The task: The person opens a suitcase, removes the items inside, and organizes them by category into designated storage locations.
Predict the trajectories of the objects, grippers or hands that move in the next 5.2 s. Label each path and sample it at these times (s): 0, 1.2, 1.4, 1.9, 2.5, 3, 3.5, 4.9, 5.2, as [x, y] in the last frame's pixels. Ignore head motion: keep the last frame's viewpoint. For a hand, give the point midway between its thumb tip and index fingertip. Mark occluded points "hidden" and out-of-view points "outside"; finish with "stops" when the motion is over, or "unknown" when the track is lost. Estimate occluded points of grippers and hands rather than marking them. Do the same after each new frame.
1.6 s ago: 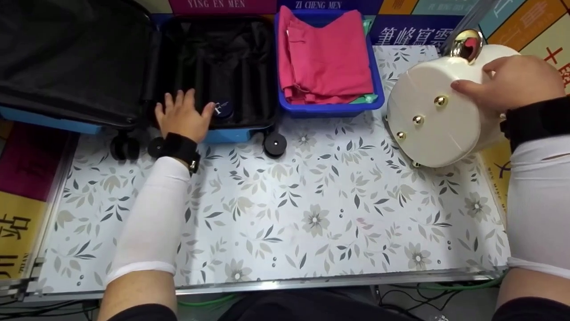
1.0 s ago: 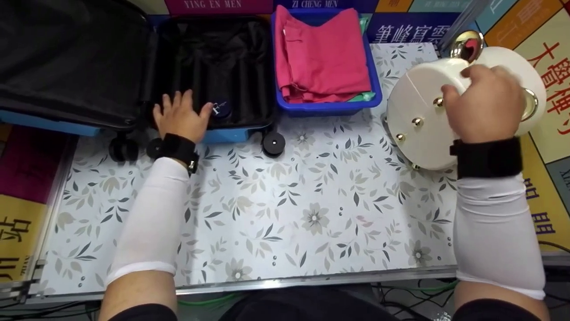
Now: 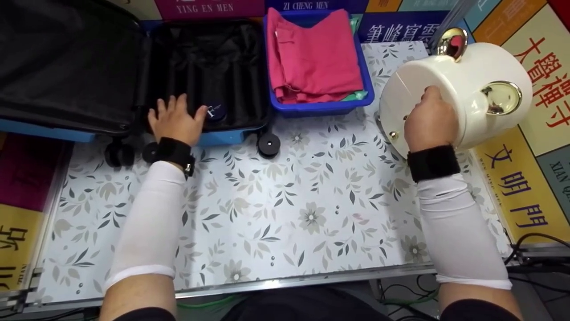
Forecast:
round dark blue cosmetic jar: [215, 113] [215, 113] [215, 113] hidden hidden [229, 82] [299, 105] [437, 89] [431, 96]
right hand: [429, 96] [382, 105] [385, 92] [411, 76] [416, 76] [385, 69] [311, 88] [451, 72] [437, 84]

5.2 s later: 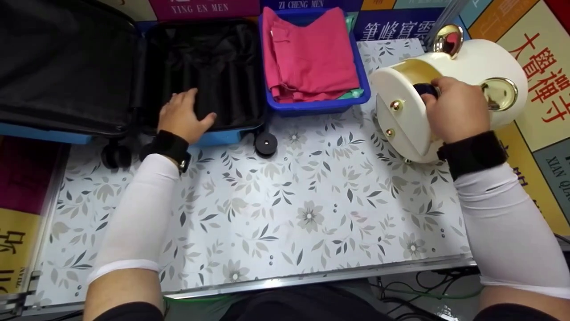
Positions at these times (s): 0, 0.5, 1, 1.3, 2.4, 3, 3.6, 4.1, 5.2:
right hand: [432, 81] [429, 84] [434, 84] [415, 82] [403, 108] [393, 108] [402, 116] [390, 121] [394, 127]

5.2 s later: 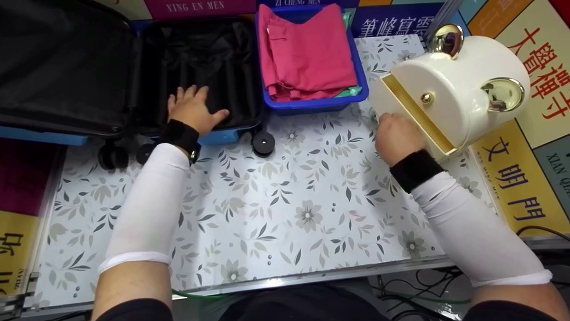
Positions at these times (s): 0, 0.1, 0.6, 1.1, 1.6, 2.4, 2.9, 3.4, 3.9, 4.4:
small bottle with white cap: hidden hidden hidden hidden hidden [236, 93] [285, 115] [306, 108] [384, 94] [405, 105]
right hand: [392, 125] [391, 127] [383, 133] [352, 118] [351, 118] [331, 102] [301, 112] [323, 106] [398, 95] [419, 103]

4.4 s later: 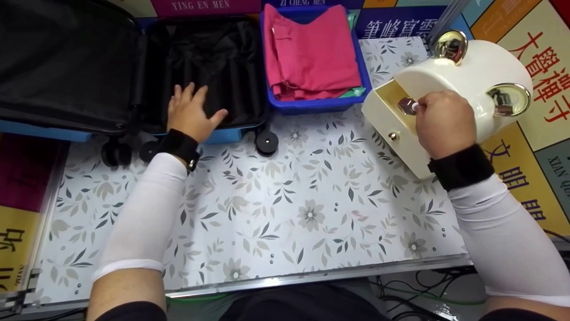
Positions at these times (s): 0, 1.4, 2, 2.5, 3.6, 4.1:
cream cosmetic drawer box with gold ears: [452, 100] [452, 100] [453, 100] [454, 99] [454, 97] [445, 63]
small bottle with white cap: [410, 106] [421, 134] [421, 134] hidden hidden hidden
right hand: [424, 104] [377, 146] [382, 144] [397, 134] [464, 78] [474, 55]

